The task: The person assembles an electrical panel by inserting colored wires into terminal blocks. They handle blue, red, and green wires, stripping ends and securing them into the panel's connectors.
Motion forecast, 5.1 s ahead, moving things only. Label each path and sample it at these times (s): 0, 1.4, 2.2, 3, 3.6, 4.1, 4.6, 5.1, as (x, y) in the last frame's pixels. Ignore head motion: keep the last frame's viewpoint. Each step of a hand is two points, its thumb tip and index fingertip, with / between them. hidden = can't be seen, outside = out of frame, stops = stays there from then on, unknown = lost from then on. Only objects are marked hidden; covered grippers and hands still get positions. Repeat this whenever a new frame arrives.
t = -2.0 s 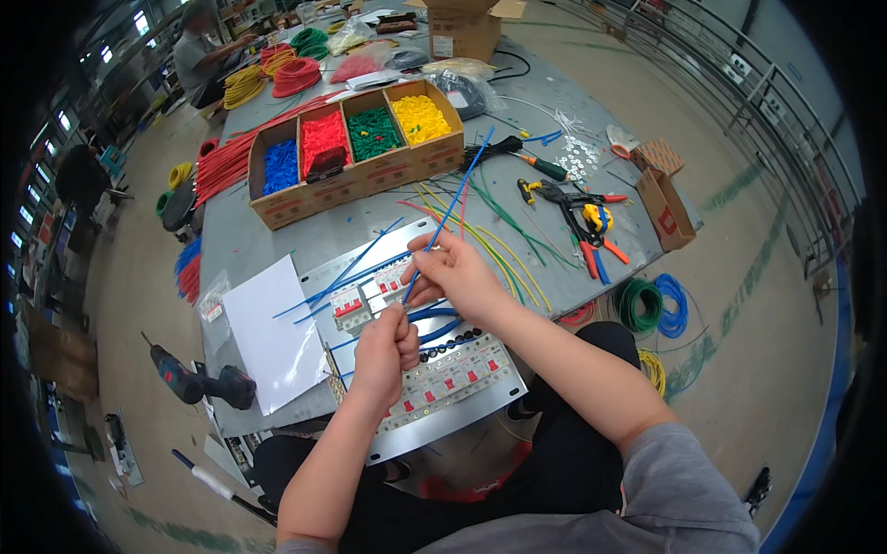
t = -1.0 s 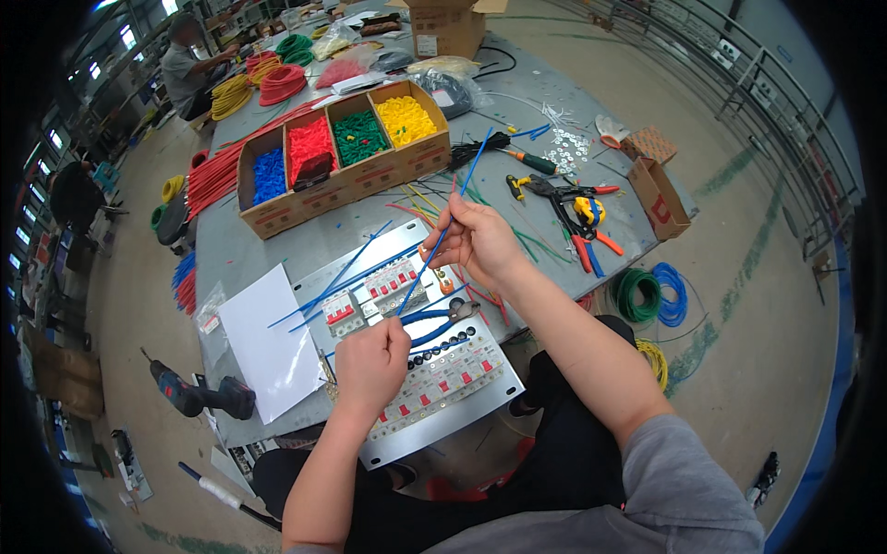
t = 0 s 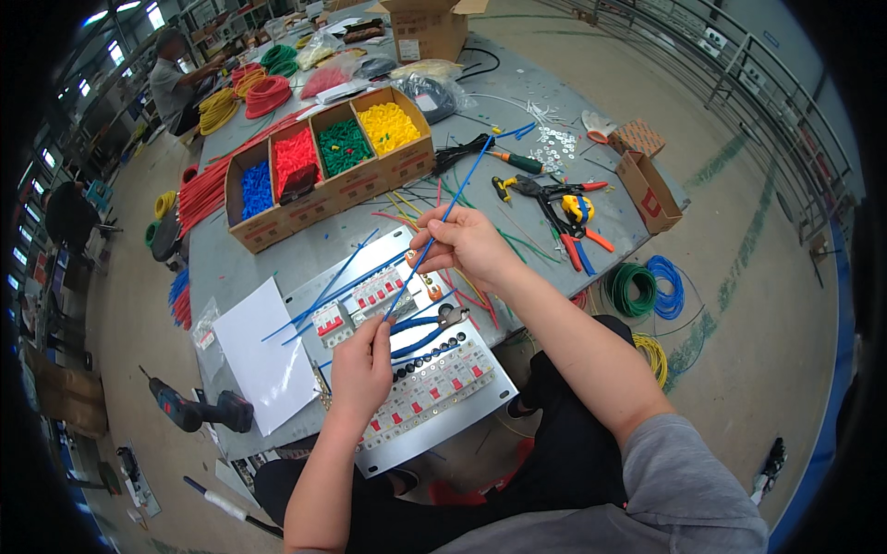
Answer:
blue wire: (438, 229) (346, 278) (342, 290) stops
blue wire: (417, 353) (417, 353) (411, 361) (364, 246) (419, 236) (409, 236) (398, 250) (404, 247)
left hand: (387, 328)/(391, 322) (297, 326)/(296, 321) (363, 374)/(360, 370) (318, 314)/(319, 320) (377, 303)/(381, 332) (383, 307)/(388, 336) (365, 311)/(371, 349) (369, 314)/(378, 347)
right hand: (432, 216)/(418, 222) (431, 218)/(428, 213) (443, 240)/(442, 232) (465, 199)/(454, 193) (400, 230)/(394, 232) (381, 262)/(381, 249) (371, 274)/(373, 260) (372, 274)/(374, 258)

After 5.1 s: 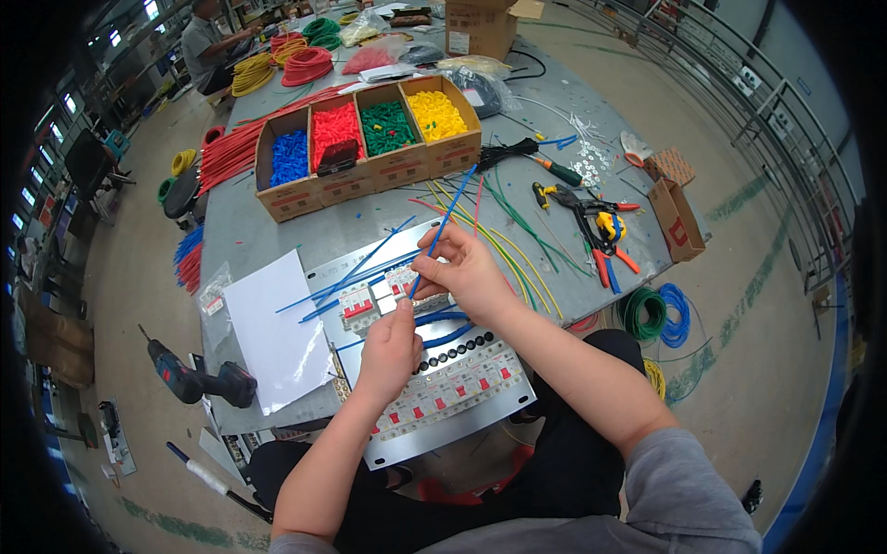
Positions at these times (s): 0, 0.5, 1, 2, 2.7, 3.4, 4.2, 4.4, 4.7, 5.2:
blue wire: (438, 238) (441, 257) (440, 262) (437, 264) (436, 269) (441, 262) (437, 255) (438, 256) (438, 255) (441, 272)
left hand: (405, 301)/(410, 337) (413, 315)/(412, 343) (407, 321)/(407, 348) (403, 325)/(401, 350) (414, 332)/(406, 362) (401, 324)/(393, 365) (398, 323)/(387, 366) (401, 322)/(395, 364) (406, 326)/(404, 366) (409, 338)/(403, 346)
right hand: (417, 261)/(420, 245) (455, 219)/(452, 216) (458, 218)/(465, 200) (439, 240)/(436, 226) (422, 274)/(416, 260) (427, 269)/(415, 267) (419, 275)/(424, 258) (422, 274)/(427, 257) (430, 266)/(429, 248) (451, 242)/(450, 230)

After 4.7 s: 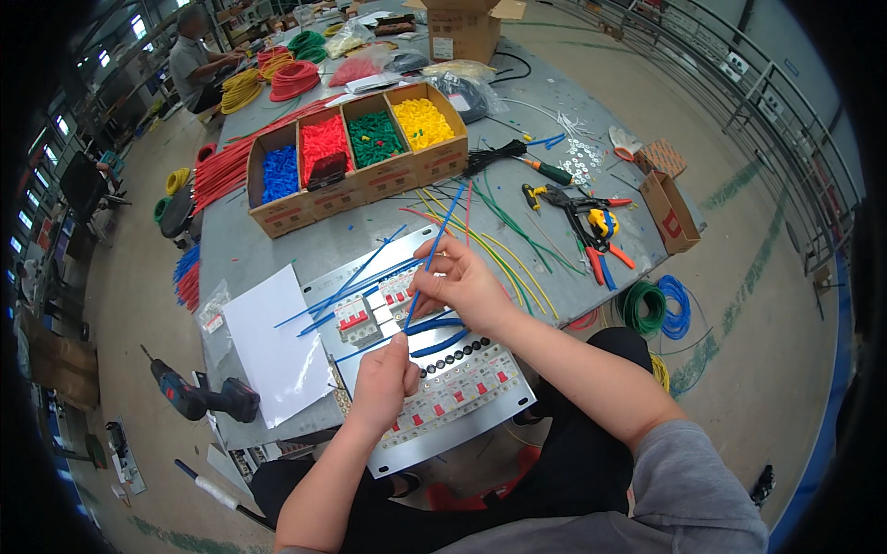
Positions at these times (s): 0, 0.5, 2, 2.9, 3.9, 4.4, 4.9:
blue wire: (428, 263) (432, 280) (440, 276) (433, 272) (439, 270) (441, 270) (450, 275)
left hand: (401, 335)/(401, 374) (405, 347)/(400, 355) (403, 337)/(406, 368) (400, 334)/(406, 372) stops
right hand: (420, 275)/(419, 257) (441, 249)/(440, 237) (471, 214)/(466, 210) (421, 279)/(426, 266) (443, 256)/(445, 243) (459, 236)/(456, 224) (486, 213)/(473, 211)

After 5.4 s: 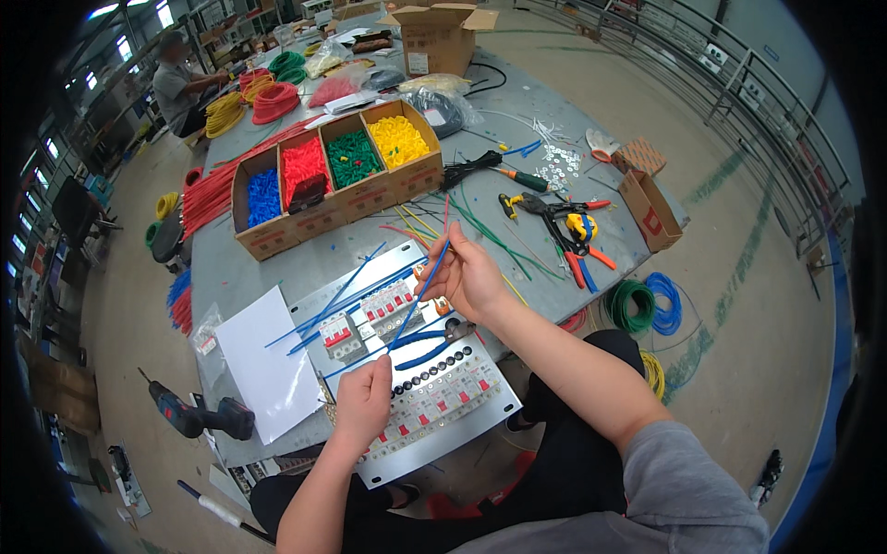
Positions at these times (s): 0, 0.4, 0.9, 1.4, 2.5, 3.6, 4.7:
blue wire: (420, 292) (417, 291) (414, 278) (419, 260) (358, 294) (361, 301) (361, 301)
blue wire: (395, 341) (395, 341) (395, 341) (395, 341) (395, 341) (414, 290) (391, 228)
left hand: (386, 359)/(386, 389) (380, 358)/(380, 392) (386, 347)/(384, 373) (373, 346)/(361, 328) (293, 340)/(290, 327) (357, 357)/(359, 361) (362, 324)/(376, 338)
right hand: (458, 225)/(433, 245) (435, 245)/(425, 237) (397, 299)/(390, 286) (408, 260)/(404, 258) (444, 268)/(447, 264) (466, 226)/(467, 229) (369, 271)/(364, 256)

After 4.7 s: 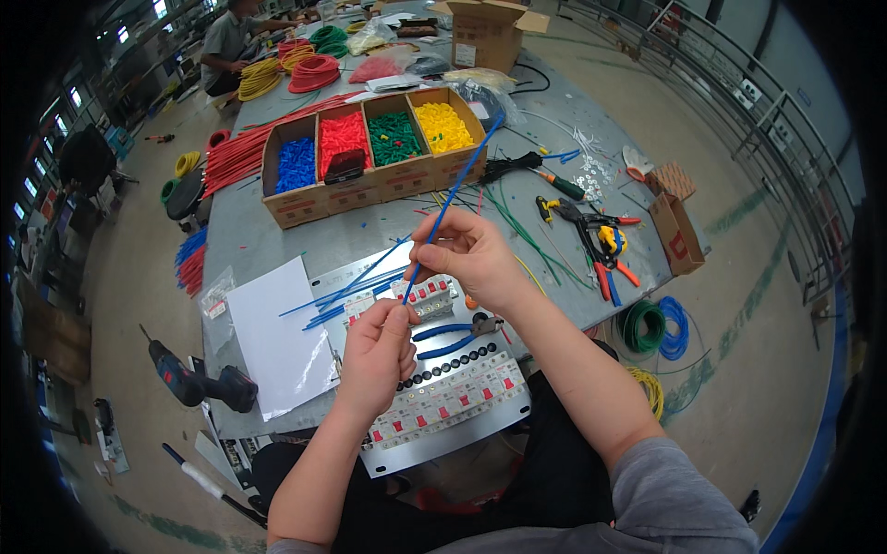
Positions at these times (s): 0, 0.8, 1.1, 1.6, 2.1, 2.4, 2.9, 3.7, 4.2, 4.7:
blue wire: (442, 212) (471, 234) (481, 234) (488, 245) (482, 246) (488, 250) (496, 255) (490, 252) (475, 249) (482, 259)
left hand: (402, 306)/(413, 322) (422, 317)/(427, 344) (433, 317)/(438, 342) (437, 329)/(438, 347) (433, 328)/(437, 348) (436, 330)/(438, 351) (440, 337)/(439, 354) (441, 328)/(439, 339) (432, 327)/(430, 336) (430, 332)/(434, 349)
right hand: (420, 252)/(414, 236) (481, 215)/(462, 206) (494, 214)/(487, 204) (519, 195)/(504, 200) (501, 210)/(498, 195) (525, 197)/(514, 187) (547, 185)/(525, 188) (509, 207)/(494, 215) (467, 242)/(456, 244) (523, 200)/(486, 245)

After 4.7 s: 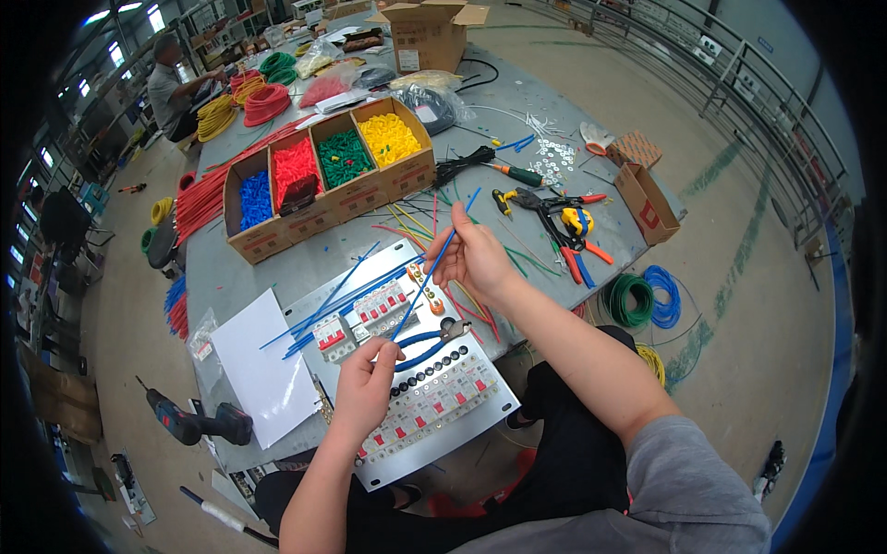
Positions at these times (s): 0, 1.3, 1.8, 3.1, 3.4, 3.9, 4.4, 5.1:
blue wire: (434, 266) (416, 274) (411, 277) (349, 300) (360, 295) (360, 295) (360, 295) hidden
left hand: (393, 346)/(401, 361) (368, 350)/(367, 364) (365, 356)/(364, 366) (291, 338)/(293, 326) (308, 340)/(304, 318) (309, 331)/(308, 315) (289, 376)/(288, 363) (276, 415)/(274, 409)
right hand: (464, 200)/(434, 252) (444, 213)/(442, 206) (431, 228)/(427, 224) (412, 250)/(414, 238) (461, 194)/(454, 190) (489, 260)/(489, 261) (450, 295)/(450, 294) (461, 268)/(467, 278)

